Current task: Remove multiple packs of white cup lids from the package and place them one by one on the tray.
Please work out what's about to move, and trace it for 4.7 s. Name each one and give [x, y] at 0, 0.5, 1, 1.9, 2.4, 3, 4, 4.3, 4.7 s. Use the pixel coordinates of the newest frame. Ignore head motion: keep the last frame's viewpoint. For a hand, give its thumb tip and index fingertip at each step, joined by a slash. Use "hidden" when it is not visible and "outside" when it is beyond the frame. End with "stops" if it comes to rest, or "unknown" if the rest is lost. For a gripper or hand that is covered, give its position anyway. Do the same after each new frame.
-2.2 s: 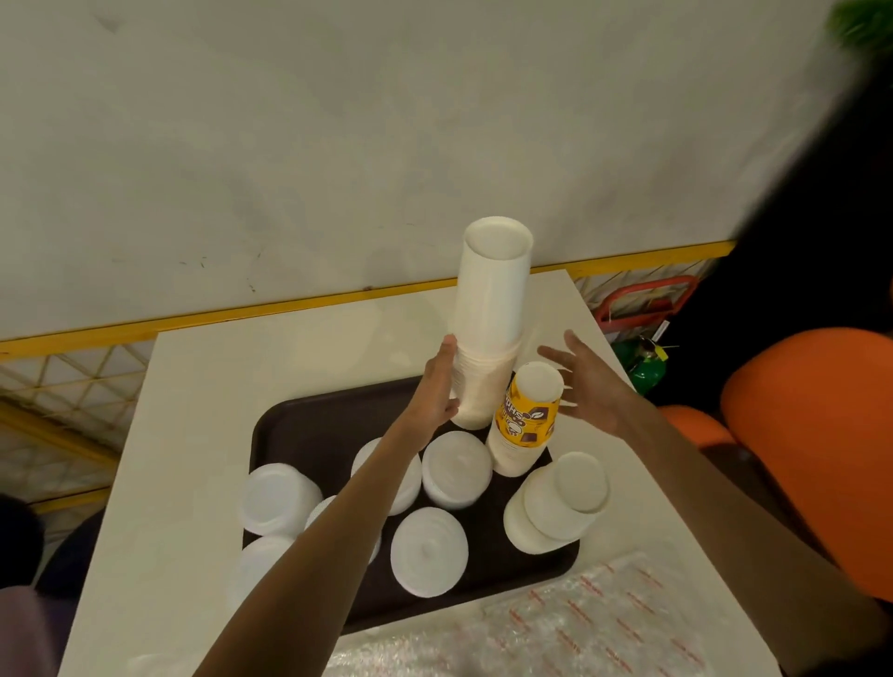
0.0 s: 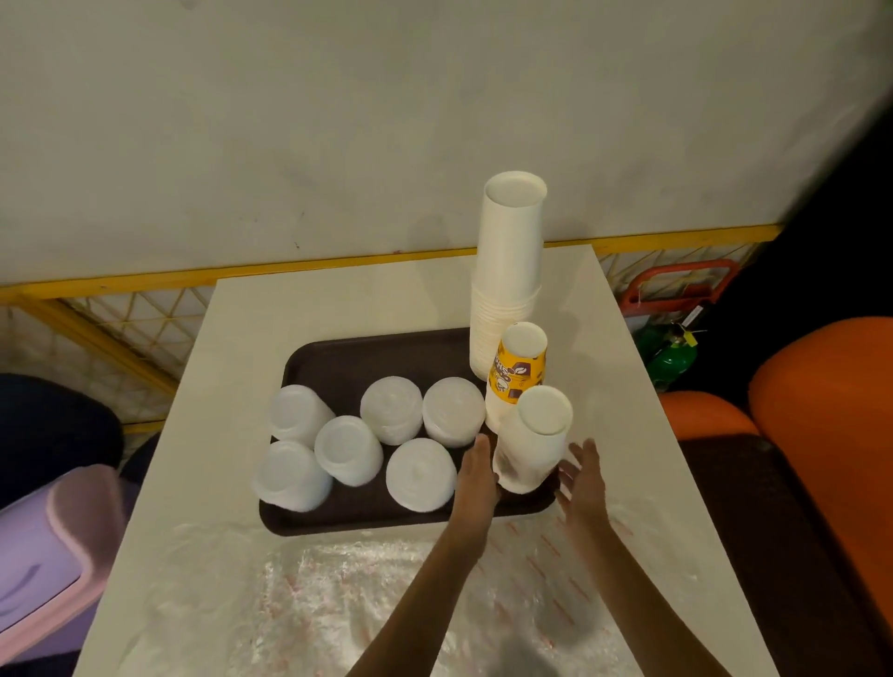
stack of small white lids: [299, 415] [299, 415] [299, 415] [304, 364] stops
stack of small white lids: [347, 448] [347, 448] [347, 448] [340, 438] [325, 432] [294, 414] stops
left hand: [484, 439]/[492, 439] [287, 443]/[305, 438] [271, 412]/[265, 416] [291, 349]/[281, 354] [264, 450]/[282, 450] [266, 414]/[283, 417] [260, 470]/[271, 466] [264, 461]/[273, 459] [226, 436]/[232, 422]
right hand: [577, 443]/[564, 444] [415, 448]/[403, 454] [347, 433]/[378, 417] [345, 440]/[367, 424] [327, 434]/[351, 420] [303, 407]/[323, 398] [302, 455]/[314, 454] [298, 444]/[309, 444] [347, 430]/[355, 412]

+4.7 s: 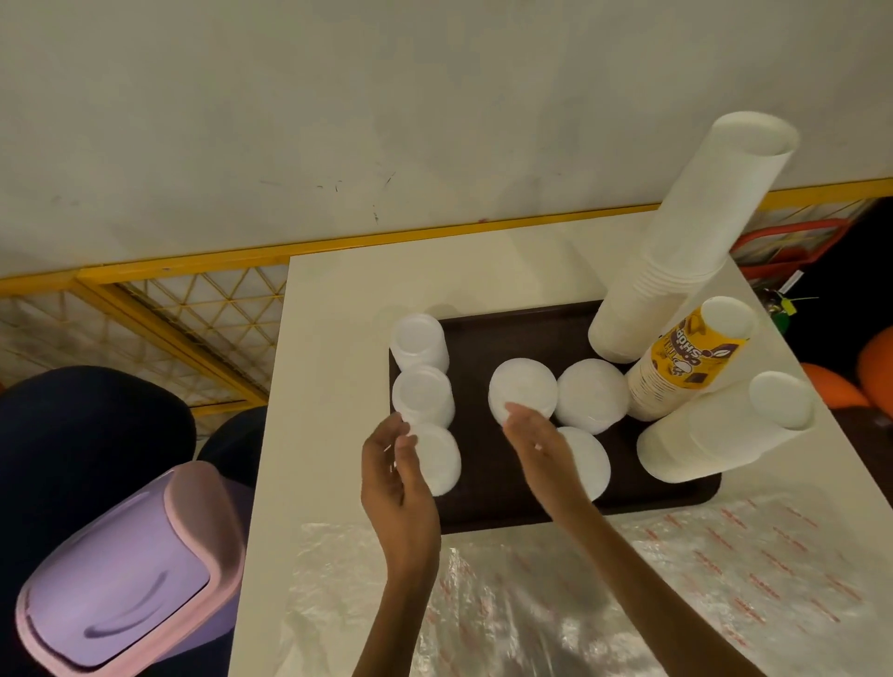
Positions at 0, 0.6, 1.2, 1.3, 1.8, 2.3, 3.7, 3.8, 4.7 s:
stack of large white lids: [523, 391] [523, 394] [507, 373] [502, 365] [488, 344] stops
stack of large white lids: [592, 395] [592, 395] [592, 395] [592, 395] [592, 395] [592, 395] [518, 400] [510, 402] [502, 400]
left hand: [404, 435]/[397, 418] [517, 402]/[494, 424] [508, 392]/[480, 393] [499, 384]/[474, 383] [483, 357]/[466, 364] [499, 374]/[492, 382] [495, 410]/[493, 411] [488, 412]/[484, 414] [522, 447]/[492, 439]
right hand: [505, 421]/[502, 400] [532, 355]/[542, 330] [514, 367]/[519, 349] [508, 361]/[513, 344] [498, 343]/[496, 321] [527, 328]/[542, 302] [532, 396]/[537, 384] [525, 397]/[527, 384] [554, 407]/[569, 385]

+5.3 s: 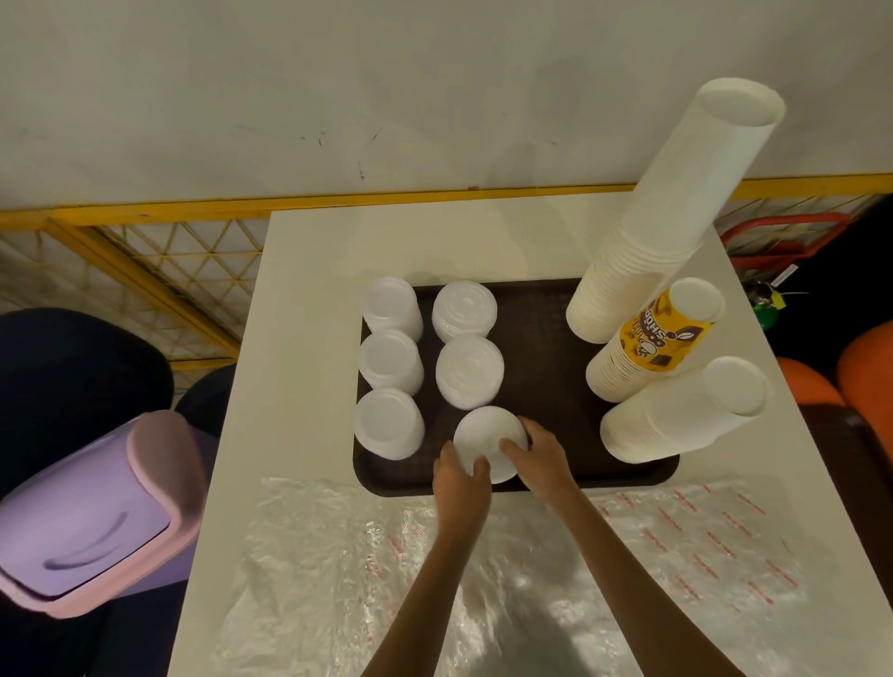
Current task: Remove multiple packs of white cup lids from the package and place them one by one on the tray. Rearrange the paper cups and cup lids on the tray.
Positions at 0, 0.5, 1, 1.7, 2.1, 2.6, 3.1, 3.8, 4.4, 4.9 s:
stack of large white lids: [490, 442] [469, 440] stops
clear plastic wrapper: hidden hidden hidden hidden hidden [493, 565] [493, 565] [493, 565] [491, 565] [500, 600]
left hand: [478, 455]/[455, 438] [464, 452]/[434, 435] [468, 449]/[434, 435] [475, 481]/[459, 466] [483, 516]/[467, 493] [483, 631]/[475, 610] [470, 640]/[474, 632] [446, 610]/[452, 602] [437, 610]/[447, 598] [421, 628]/[434, 618]
right hand: [499, 437]/[516, 414] [480, 431]/[498, 409] [484, 428]/[501, 408] [513, 445]/[538, 423] [517, 475]/[525, 450] [522, 604]/[529, 560] [535, 574]/[534, 532] [513, 516]/[503, 488] [506, 527]/[511, 515] [513, 569]/[514, 564]

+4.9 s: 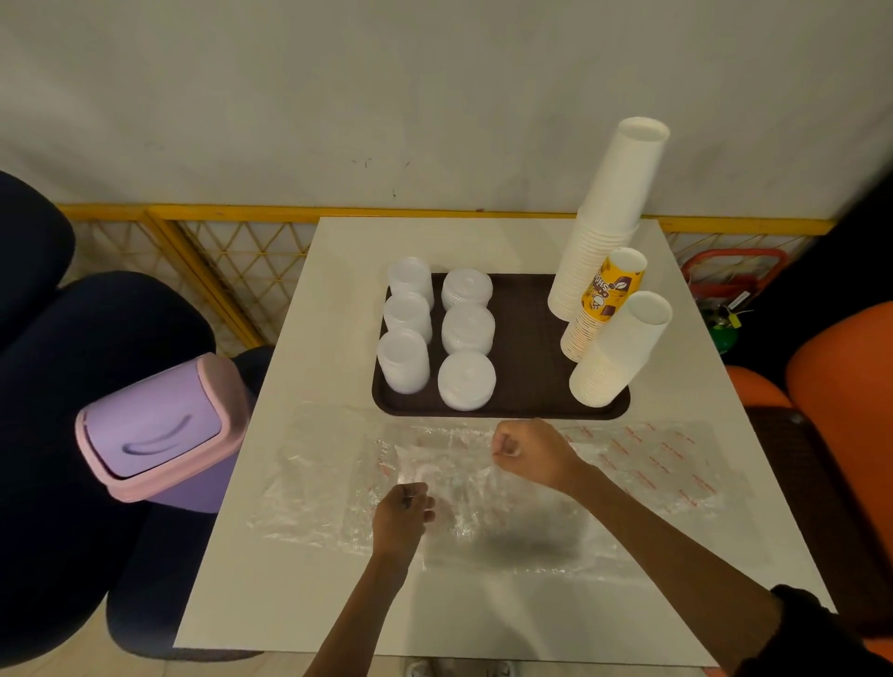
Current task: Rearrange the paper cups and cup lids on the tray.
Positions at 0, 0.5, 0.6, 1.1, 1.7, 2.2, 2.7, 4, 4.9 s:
clear plastic wrapper: [481, 489] [469, 431] [484, 416] [487, 395] [480, 405] [503, 380] [513, 376] [507, 408] [367, 426]
left hand: [419, 498]/[429, 493] [414, 455]/[424, 451] [425, 433]/[441, 427] [441, 385]/[438, 397] [418, 342]/[415, 371] [440, 350]/[442, 356] [439, 295]/[453, 294] [434, 395]/[457, 391] [346, 453]/[343, 460]
right hand: [492, 454]/[494, 452] [494, 402]/[488, 389] [500, 388]/[491, 377] [541, 372]/[532, 392] [558, 366]/[547, 366] [595, 341]/[598, 346] [624, 302]/[604, 311] [605, 375]/[568, 370] [369, 419]/[373, 408]

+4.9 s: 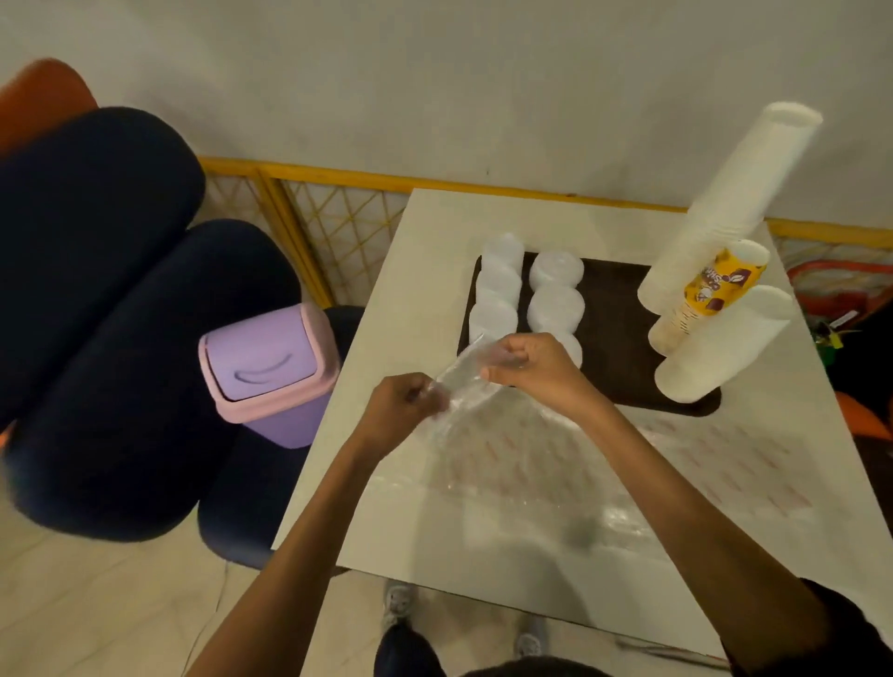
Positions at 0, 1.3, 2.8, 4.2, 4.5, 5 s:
clear plastic wrapper: [467, 381] [276, 364] hidden hidden hidden hidden
clear plastic wrapper: hidden hidden [549, 461] [576, 442] [558, 443] [564, 456]
purple swing lid of bin: [260, 355] [249, 316] stops
left hand: [447, 402]/[445, 407] [258, 375]/[263, 370] [522, 451]/[523, 426] [542, 422]/[550, 423] [532, 409]/[535, 411] [526, 417]/[536, 406]
right hand: [479, 371]/[481, 363] [276, 356]/[283, 356] [571, 439]/[575, 419] [619, 412]/[598, 417] [604, 419]/[589, 426] [615, 428]/[603, 423]

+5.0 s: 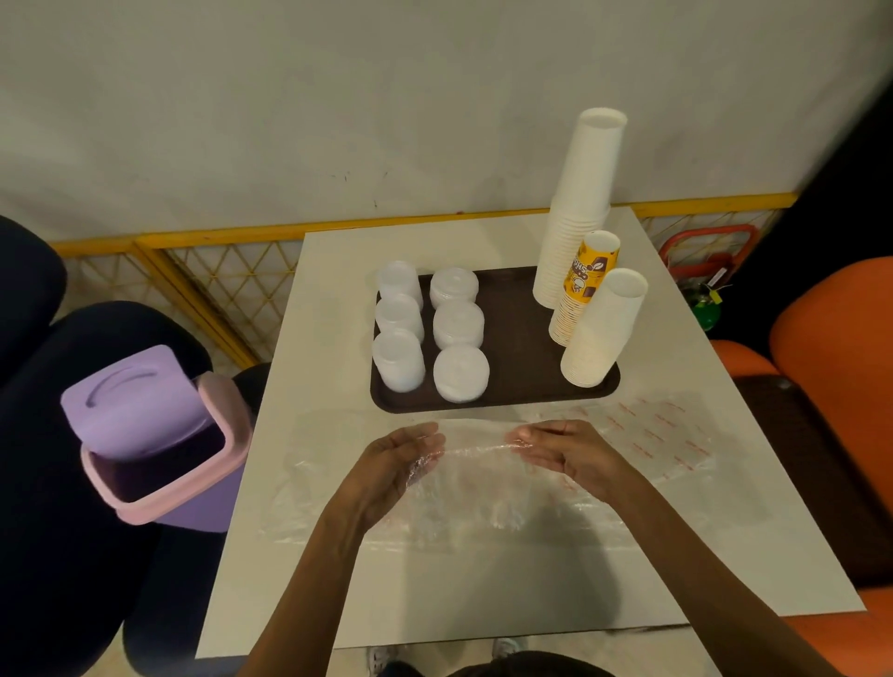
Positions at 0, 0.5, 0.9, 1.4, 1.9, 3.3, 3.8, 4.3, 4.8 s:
clear plastic wrapper: [474, 472] [481, 398] [489, 382] [478, 391] [476, 404] [323, 438] [174, 429] [175, 445] [169, 431]
left hand: [433, 442]/[441, 429] [418, 386]/[416, 399] [424, 334]/[426, 340] [441, 381]/[449, 389] [443, 408]/[448, 400] [316, 473]/[316, 462] [179, 450]/[164, 434] [164, 451]/[170, 452] [189, 445]/[189, 437]
right hand: [517, 432]/[508, 429] [538, 365]/[537, 373] [527, 345]/[530, 322] [520, 383]/[531, 350] [519, 408]/[507, 391] [340, 418]/[334, 405] [172, 416]/[176, 408] [174, 440]/[182, 432] [180, 447]/[185, 432]

